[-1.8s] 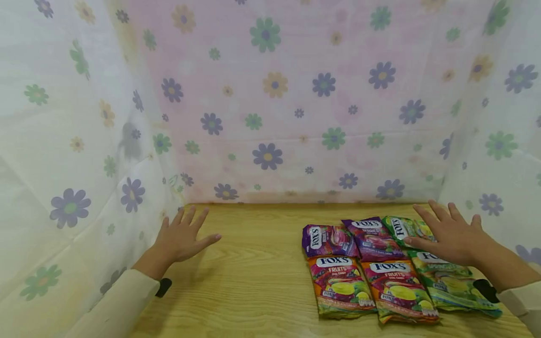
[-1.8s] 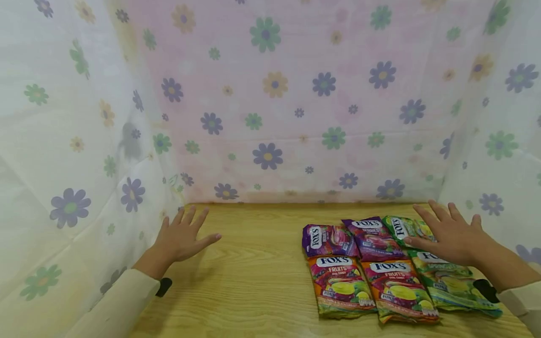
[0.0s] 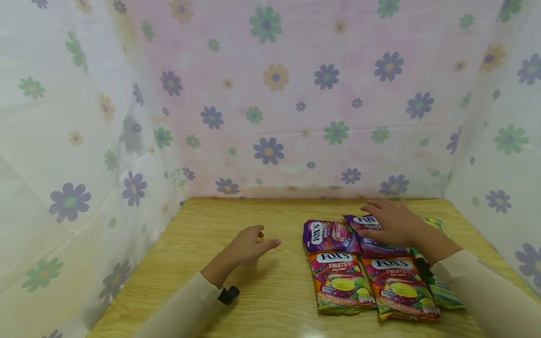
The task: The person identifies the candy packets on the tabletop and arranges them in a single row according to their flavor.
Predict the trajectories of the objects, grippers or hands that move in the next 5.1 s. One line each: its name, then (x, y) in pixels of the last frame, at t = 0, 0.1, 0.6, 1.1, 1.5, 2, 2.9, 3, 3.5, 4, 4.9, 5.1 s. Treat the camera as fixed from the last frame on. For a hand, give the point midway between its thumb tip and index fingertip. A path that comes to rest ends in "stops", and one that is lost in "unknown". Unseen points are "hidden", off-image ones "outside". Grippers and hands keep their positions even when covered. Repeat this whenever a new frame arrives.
purple Fox's Berries candy packet: (330, 236) (330, 236) (330, 236) (330, 236) (330, 236) (330, 236) (329, 235) (329, 233) (323, 228) (307, 222) (278, 218) (274, 218)
left hand: (266, 232) (270, 233) (285, 235) (293, 236) (297, 237) (299, 239) (298, 241) (298, 241) (296, 238) (278, 226) (254, 211) (250, 210)
right hand: (354, 221) (352, 221) (340, 222) (331, 221) (328, 224) (328, 225) (328, 223) (328, 222) (322, 215) (313, 209) (289, 212) (285, 215)

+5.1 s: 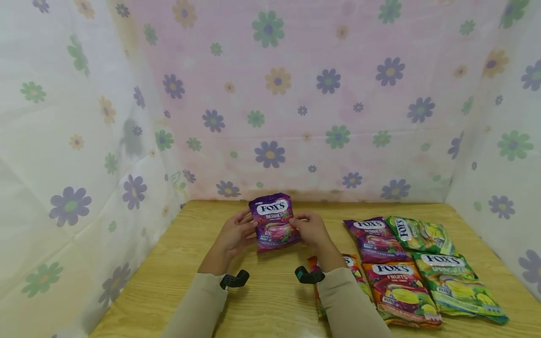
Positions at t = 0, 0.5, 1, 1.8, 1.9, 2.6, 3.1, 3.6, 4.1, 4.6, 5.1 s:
purple Fox's Berries candy packet: (275, 223) (266, 224) (252, 226) (226, 230) (225, 230) (216, 230) stops
left hand: (250, 214) (248, 220) (232, 219) (204, 222) (203, 222) (193, 224) (193, 222) (191, 224) (191, 226) (191, 221) (214, 208)
right hand: (286, 219) (278, 223) (262, 228) (235, 235) (234, 235) (222, 237) (220, 237) (221, 237) (221, 237) (222, 239) (239, 225)

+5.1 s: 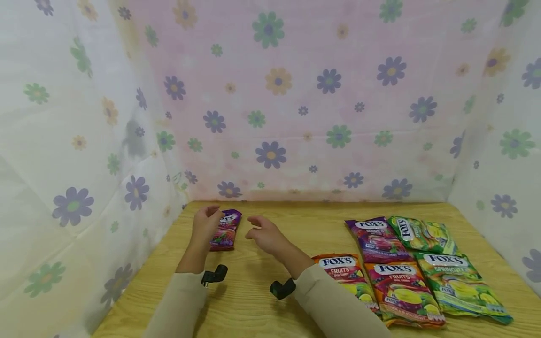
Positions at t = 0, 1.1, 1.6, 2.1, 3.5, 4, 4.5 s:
left hand: (216, 209) (296, 212) (327, 216) (352, 226) (353, 234) stops
right hand: (241, 225) (344, 198) (367, 199) (382, 215) (377, 230) stops

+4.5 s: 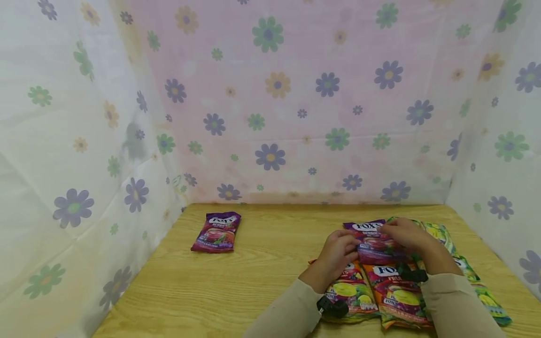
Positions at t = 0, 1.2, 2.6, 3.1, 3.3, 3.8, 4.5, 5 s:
purple Fox's Berries candy packet: (374, 241) (373, 232) (330, 219) (306, 218) (298, 217) (278, 216) (262, 217) (257, 221)
left hand: (349, 234) (352, 230) (305, 216) (284, 213) (274, 211) (254, 207) (240, 207) (236, 212)
right hand: (375, 227) (375, 219) (333, 209) (311, 206) (303, 207) (287, 210) (271, 215) (265, 223)

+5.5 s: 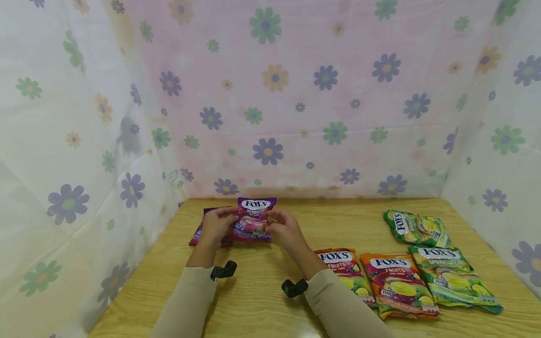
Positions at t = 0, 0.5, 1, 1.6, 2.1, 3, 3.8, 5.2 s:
purple Fox's Berries candy packet: (254, 220) (252, 225) (250, 228) (247, 228) stops
left hand: (232, 212) (230, 217) (229, 219) (224, 220) (224, 220) (240, 216) (267, 225) (305, 261)
right hand: (261, 220) (260, 223) (258, 227) (254, 232) (253, 233) (265, 215) (301, 218) (351, 253)

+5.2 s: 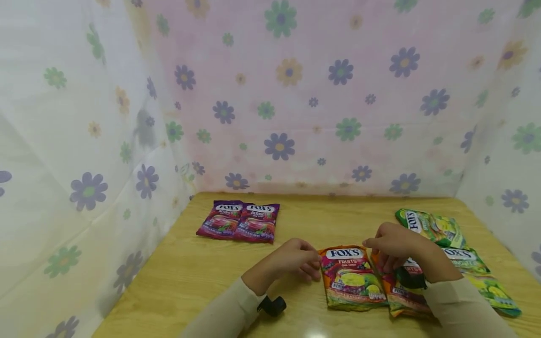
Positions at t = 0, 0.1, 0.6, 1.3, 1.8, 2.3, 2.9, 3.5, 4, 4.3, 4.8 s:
orange Fox's Fruits candy packet: (352, 277) (352, 277) (353, 278) (354, 276) (346, 271) (344, 263) (336, 253) (329, 240) (317, 227) (313, 220) (304, 213)
left hand: (315, 256) (316, 257) (319, 265) (319, 260) (316, 255) (312, 249) (306, 238) (301, 229) (293, 218) (289, 213) (280, 209)
right hand: (362, 250) (361, 253) (358, 261) (356, 264) (350, 256) (348, 249) (342, 242) (337, 231) (327, 217) (324, 210) (314, 205)

